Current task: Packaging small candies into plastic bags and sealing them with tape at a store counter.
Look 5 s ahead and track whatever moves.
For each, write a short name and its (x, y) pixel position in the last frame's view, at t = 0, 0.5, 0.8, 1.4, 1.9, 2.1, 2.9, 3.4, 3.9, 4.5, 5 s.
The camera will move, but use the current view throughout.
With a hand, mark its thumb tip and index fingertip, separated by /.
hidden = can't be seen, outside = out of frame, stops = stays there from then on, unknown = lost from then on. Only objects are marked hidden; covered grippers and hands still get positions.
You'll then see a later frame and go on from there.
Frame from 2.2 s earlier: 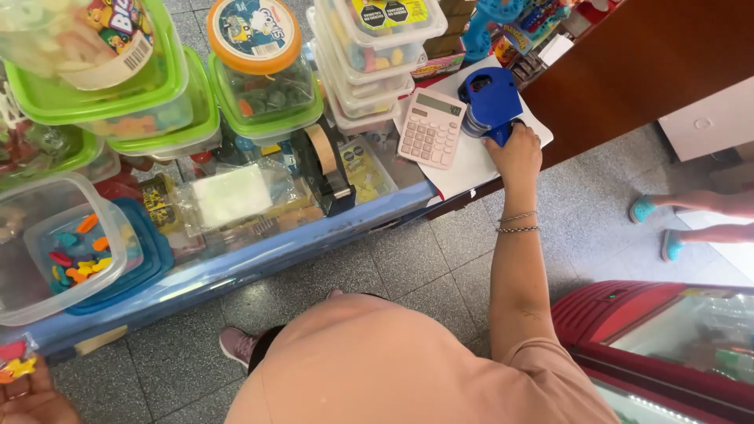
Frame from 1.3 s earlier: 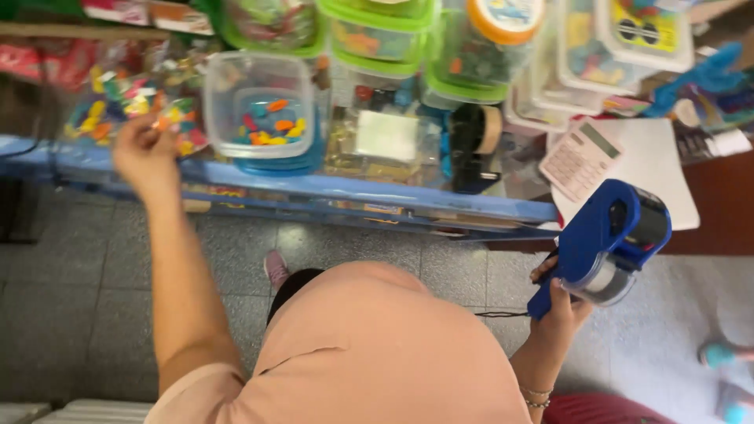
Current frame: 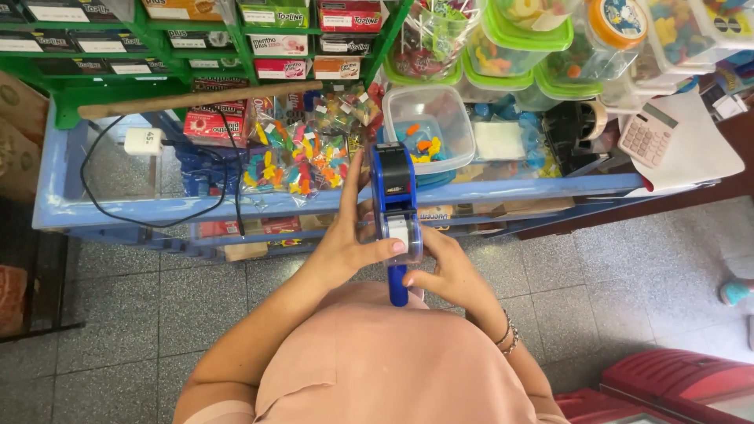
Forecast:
blue price label gun: (395, 203) (421, 219) (433, 228) (480, 212) (499, 200) (502, 200) (498, 201) (501, 203) (502, 203) (505, 205) (505, 196)
left hand: (409, 250)/(358, 151) (432, 264)/(396, 168) (441, 267)/(414, 174) (495, 254)/(459, 160) (517, 243)/(477, 151) (520, 241)/(479, 149) (516, 244)/(477, 152) (517, 246)/(476, 154) (519, 244)/(478, 152) (521, 246)/(479, 155) (526, 236)/(461, 149)
right hand: (397, 285)/(395, 233) (482, 220)/(449, 224) (469, 204)/(446, 221) (521, 189)/(497, 208) (538, 178)/(512, 194) (541, 179)/(512, 193) (537, 185)/(512, 196) (543, 185)/(519, 193) (546, 190)/(524, 191) (547, 192)/(527, 189) (552, 208)/(514, 195)

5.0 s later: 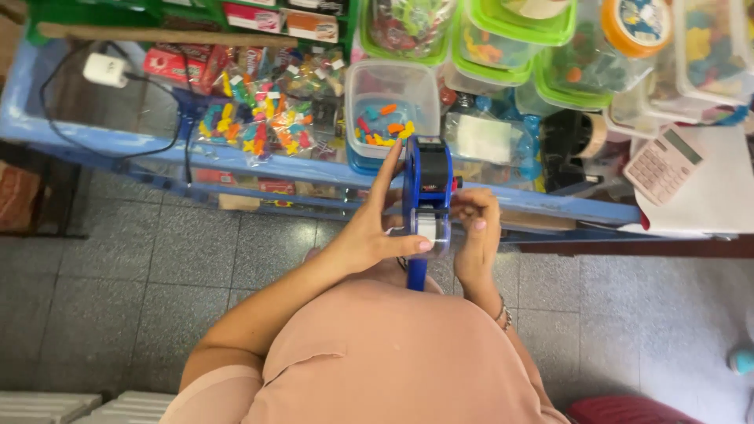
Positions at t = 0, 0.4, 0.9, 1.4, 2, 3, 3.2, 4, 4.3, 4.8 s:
blue price label gun: (426, 198) (444, 195) (410, 233) (406, 221) (391, 214) (415, 242) (417, 239) (409, 234) (414, 224) (410, 221)
small bag of colorful candies: (292, 130) (292, 130) (291, 129) (314, 143) (330, 158) (321, 105) stops
small bag of colorful candies: (256, 137) (256, 137) (256, 137) (256, 137) (256, 137) hidden hidden (273, 142) (291, 142) (323, 156)
left hand: (433, 245)/(395, 138) (431, 267)/(395, 146) (291, 131)/(281, 137) (296, 136)/(309, 141) (311, 150)/(324, 143) (303, 138)/(290, 128) (278, 148)/(272, 133) (286, 151)/(270, 135) (309, 152)/(298, 138) (325, 151)/(327, 144)
right hand: (484, 222)/(458, 200) (406, 236)/(423, 212) (384, 233)/(398, 211) (370, 234)/(381, 213) (373, 240)/(390, 223) (402, 272)/(420, 265) (403, 269)/(421, 263) (392, 263)/(410, 254) (392, 256)/(410, 247) (392, 250)/(410, 241)

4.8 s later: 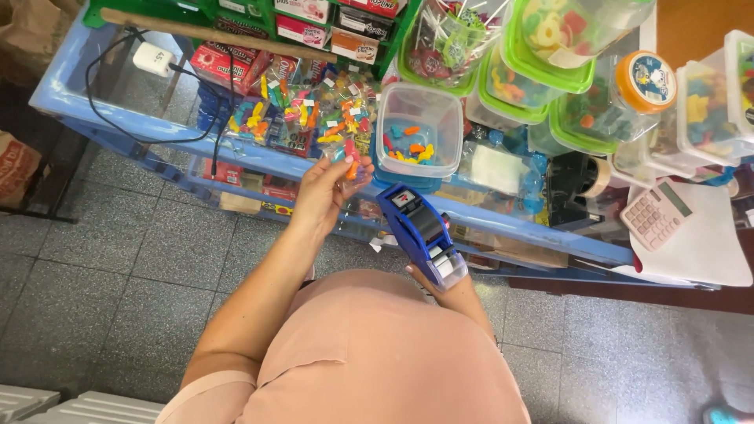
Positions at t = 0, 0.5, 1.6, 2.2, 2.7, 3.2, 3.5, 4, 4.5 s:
blue price label gun: (422, 236) (434, 233) (439, 248) (437, 248) (425, 250) (426, 242) (422, 239) (411, 215) (415, 245)
small bag of colorful candies: (349, 164) (364, 159) (336, 149) (354, 116) stops
small bag of colorful candies: (254, 117) (254, 117) (254, 117) (254, 117) (257, 119) (276, 135) (318, 159) (352, 170) (329, 171)
left hand: (352, 159)/(353, 153) (346, 161)/(357, 158) (347, 151)/(343, 142) (249, 122)/(245, 113) (253, 120)/(252, 109) (279, 138)/(276, 117) (301, 149)/(311, 135) (338, 156)/(353, 139) (334, 165)/(336, 145)
right hand: (403, 261)/(418, 255) (401, 264)/(416, 257) (414, 287)/(431, 268) (412, 290)/(431, 278) (409, 285)/(425, 270) (408, 280)/(421, 262) (409, 274)/(420, 260) (388, 246)/(400, 241) (409, 286)/(428, 271)

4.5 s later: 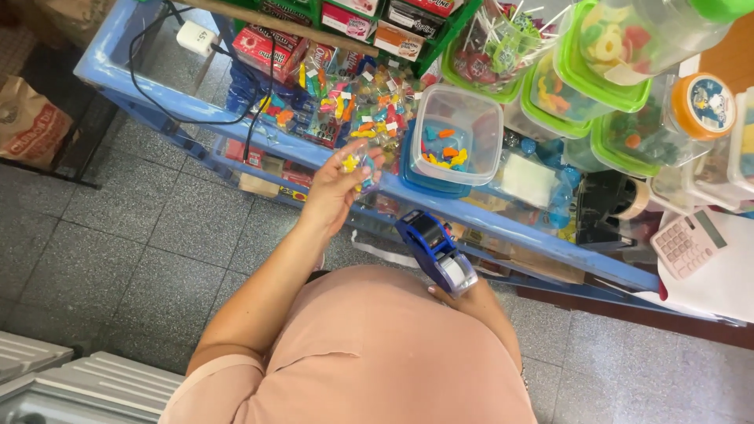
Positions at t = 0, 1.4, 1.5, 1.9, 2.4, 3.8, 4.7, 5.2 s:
blue price label gun: (435, 251) (443, 261) (447, 265) (457, 245) (405, 230) (432, 233) (413, 241) (406, 227)
small bag of colorful candies: (358, 168) (368, 128) stops
small bag of colorful candies: (277, 112) (303, 122) (310, 120) (364, 154) (368, 176) (307, 106) (295, 115) (295, 115)
left hand: (365, 164)/(367, 143) (314, 135)/(302, 120) (320, 128)/(310, 116) (352, 140)/(355, 135) (359, 178)/(366, 169) (321, 119)/(307, 63) (303, 80)/(303, 26) (367, 155)/(366, 119)
right hand: (426, 291)/(446, 278) (420, 287)/(437, 272) (419, 284)/(436, 268) (419, 274)/(422, 265) (390, 263)/(410, 254) (402, 274)/(430, 262) (390, 282)/(395, 283) (382, 267)/(400, 270)

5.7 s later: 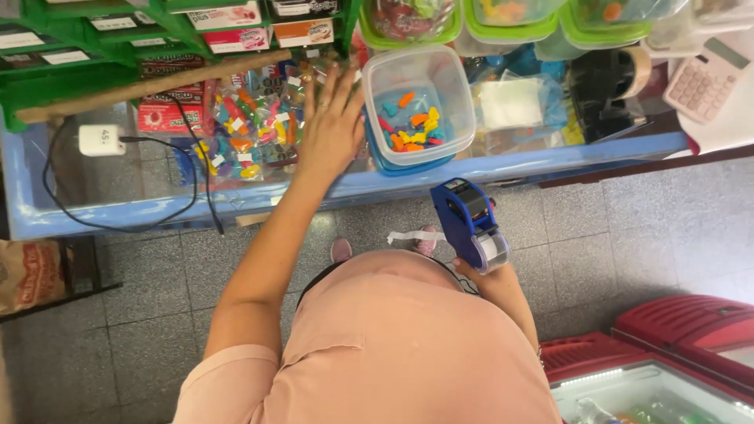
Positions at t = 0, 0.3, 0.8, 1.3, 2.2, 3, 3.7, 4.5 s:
blue price label gun: (469, 225) (562, 198) outside outside outside stops
clear plastic tub of colorful candies: (418, 105) (418, 105) (418, 105) (418, 105) (418, 105) (509, 96) (447, 143) (450, 144)
blue plastic lid: (408, 164) (408, 164) (408, 164) (408, 164) (408, 164) (418, 158) (452, 137) (450, 135)
left hand: (361, 119)/(366, 82) (342, 123)/(347, 94) (434, 142)/(430, 134) (398, 131)/(407, 112) (583, 251)/(591, 222) (407, 196)/(412, 186) (417, 120)/(412, 86) (407, 102)/(417, 86)
right hand: (448, 261)/(467, 243) (524, 230)/(532, 223) (729, 161)/outside (748, 113)/outside (556, 133)/(557, 120) (532, 144)/(545, 147) (478, 201)/(520, 120) (470, 203)/(485, 149)

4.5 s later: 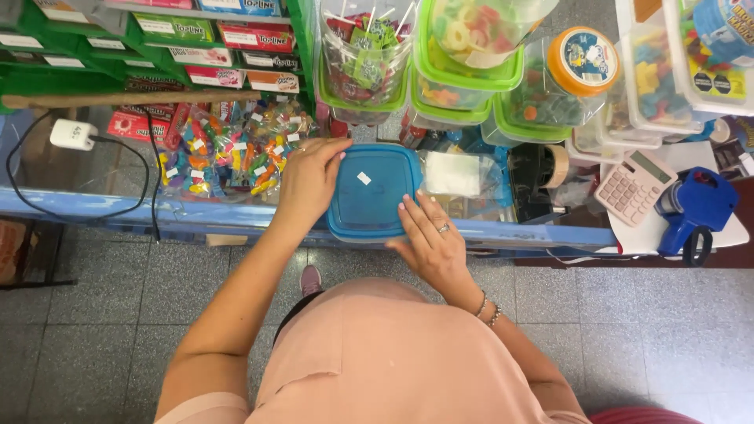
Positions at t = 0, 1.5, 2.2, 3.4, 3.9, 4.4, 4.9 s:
clear plastic tub of colorful candies: (375, 200) (359, 205) (355, 125) (361, 57) (361, 57) (365, 54) (358, 60)
blue plastic lid: (375, 192) (358, 197) (344, 105) (365, 21) stops
clear jar of lollipops: (366, 57) (362, 54) (509, 206) (502, 249) (499, 255) (493, 237) (480, 153)
left hand: (340, 156)/(351, 145) (342, 238)/(353, 231) (341, 155)/(345, 150) (415, 80)/(430, 67) (465, 102)/(462, 77) (349, 74)/(375, 52) (344, 101)/(324, 94)
right hand: (377, 255)/(396, 209) (374, 81)/(378, 53) (534, 257)/(564, 247) (526, 298)/(544, 290) (521, 304)/(539, 294) (513, 286)/(532, 277) (492, 205)/(515, 200)

